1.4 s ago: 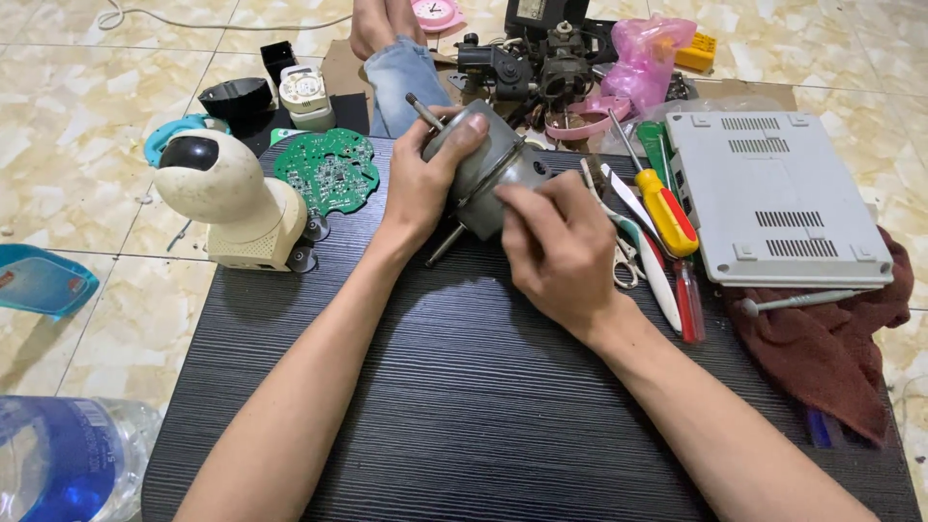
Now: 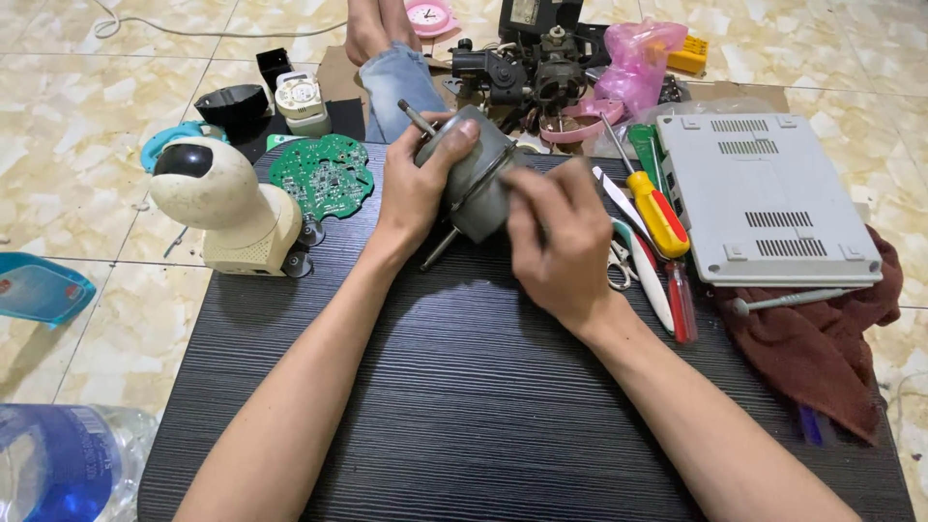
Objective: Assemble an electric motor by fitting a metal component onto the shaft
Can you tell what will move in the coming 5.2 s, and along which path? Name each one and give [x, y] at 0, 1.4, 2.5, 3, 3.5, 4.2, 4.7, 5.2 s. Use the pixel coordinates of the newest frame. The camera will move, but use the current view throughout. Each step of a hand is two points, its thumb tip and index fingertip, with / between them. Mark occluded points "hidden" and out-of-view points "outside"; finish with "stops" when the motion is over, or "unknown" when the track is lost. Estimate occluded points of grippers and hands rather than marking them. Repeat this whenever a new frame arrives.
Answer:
right hand: [515, 188]/[499, 174] [522, 188]/[515, 176] [502, 208]/[498, 194] [514, 203]/[509, 191] [502, 214]/[499, 206] [497, 221]/[495, 212] [521, 206]/[512, 197] [509, 206]/[504, 195]

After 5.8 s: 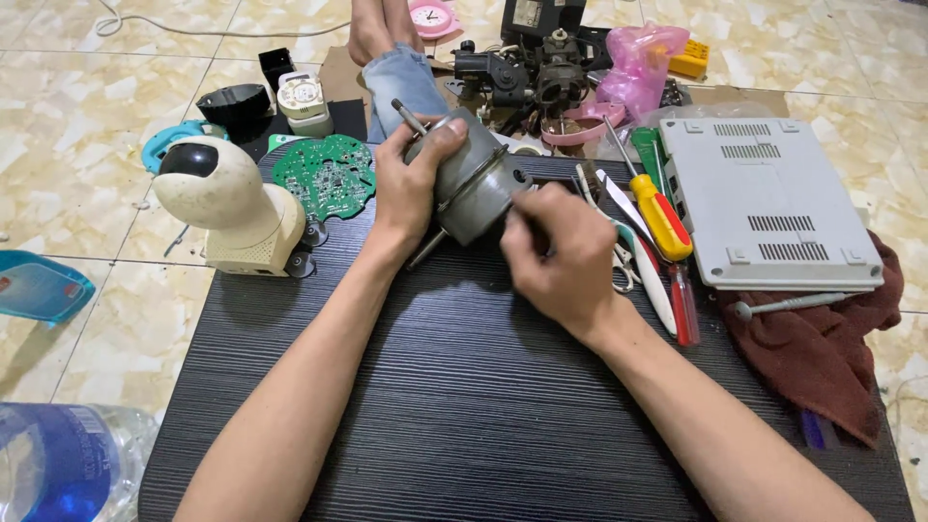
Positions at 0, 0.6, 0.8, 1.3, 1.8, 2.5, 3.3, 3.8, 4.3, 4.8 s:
right hand: [513, 209]/[507, 201] [502, 220]/[502, 218] [510, 206]/[504, 202] [519, 200]/[514, 196] [518, 206]/[514, 201] [502, 219]/[497, 216] [527, 191]/[515, 184] [521, 194]/[512, 186] [531, 198]/[528, 181] [518, 213]/[511, 191]

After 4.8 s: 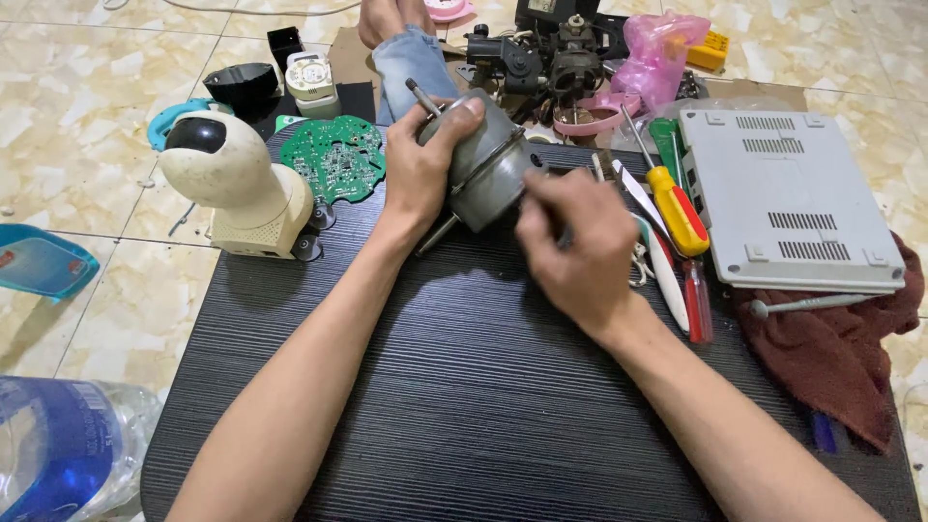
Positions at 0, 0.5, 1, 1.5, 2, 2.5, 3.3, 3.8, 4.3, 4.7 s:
left hand: [473, 113]/[471, 112] [473, 114]/[470, 116] [473, 114]/[471, 116] [471, 114]/[471, 114] [473, 113]/[473, 115] [475, 111]/[473, 114] [474, 113]/[454, 113] [482, 108]/[460, 111] [477, 111]/[447, 107] [477, 119]/[445, 110]
right hand: [533, 204]/[528, 181] [537, 195]/[532, 171] [535, 201]/[527, 168] [527, 201]/[517, 166] [536, 187]/[525, 153] [533, 186]/[523, 159] [518, 201]/[502, 176] [566, 170]/[564, 140] [546, 166]/[535, 147] [531, 176]/[521, 155]

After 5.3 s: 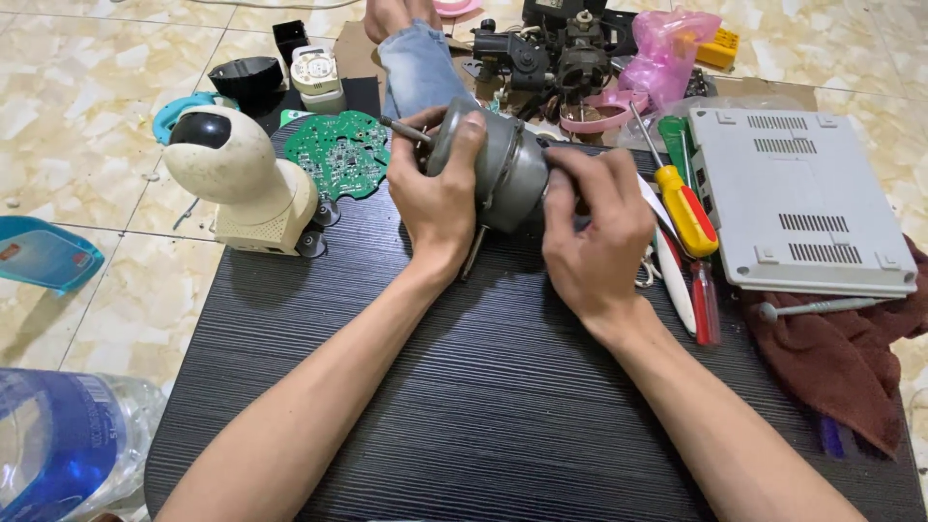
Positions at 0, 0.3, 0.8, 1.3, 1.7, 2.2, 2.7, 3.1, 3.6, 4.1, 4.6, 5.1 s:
right hand: [557, 171]/[544, 151] [539, 179]/[521, 158] [537, 176]/[516, 154] [553, 165]/[533, 145] [548, 180]/[525, 156] [542, 180]/[532, 169] [542, 170]/[531, 157] [524, 189]/[511, 173] [528, 189]/[516, 174] [544, 185]/[534, 172] [540, 177]/[532, 160] [534, 184]/[524, 165]

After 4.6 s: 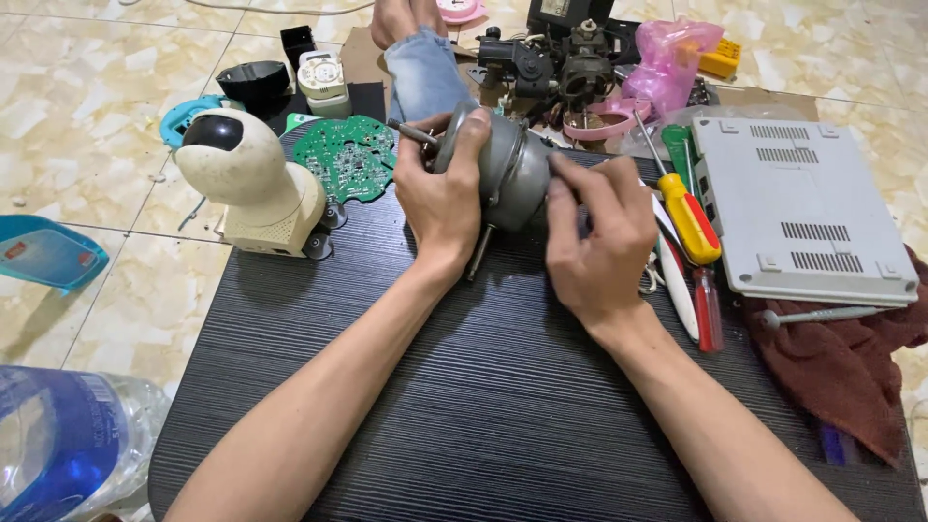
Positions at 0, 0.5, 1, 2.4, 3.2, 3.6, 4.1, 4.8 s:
right hand: [545, 182]/[537, 165] [539, 189]/[529, 170] [550, 177]/[543, 152] [548, 192]/[532, 174] [534, 202]/[525, 175] [546, 204]/[535, 169] [552, 197]/[539, 159] [582, 172]/[574, 150]

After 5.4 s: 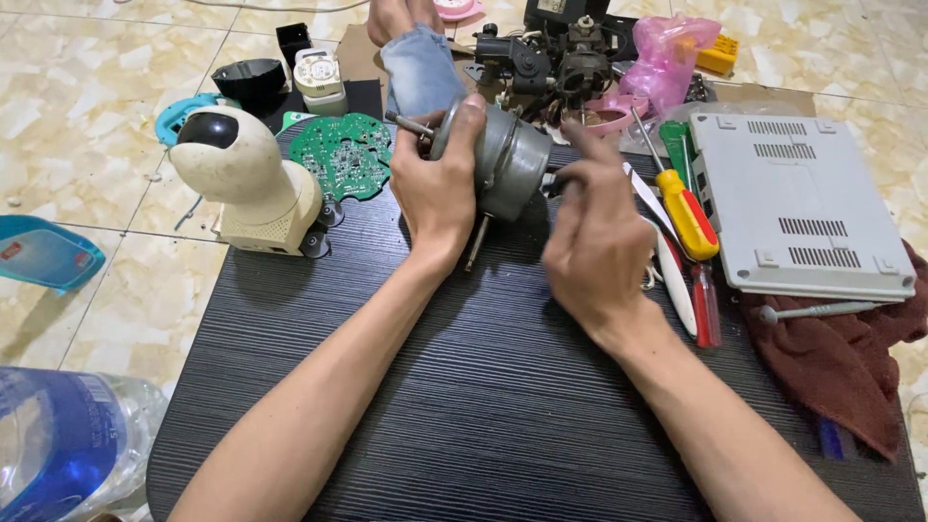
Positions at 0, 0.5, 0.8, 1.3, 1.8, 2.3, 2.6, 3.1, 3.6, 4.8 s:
right hand: [571, 178]/[567, 167] [557, 178]/[559, 166] [542, 208]/[538, 197] [582, 186]/[578, 169] [543, 193]/[540, 168] [539, 206]/[527, 166] [553, 180]/[550, 145] [556, 180]/[552, 141] [534, 199]/[524, 158] [526, 212]/[510, 173]

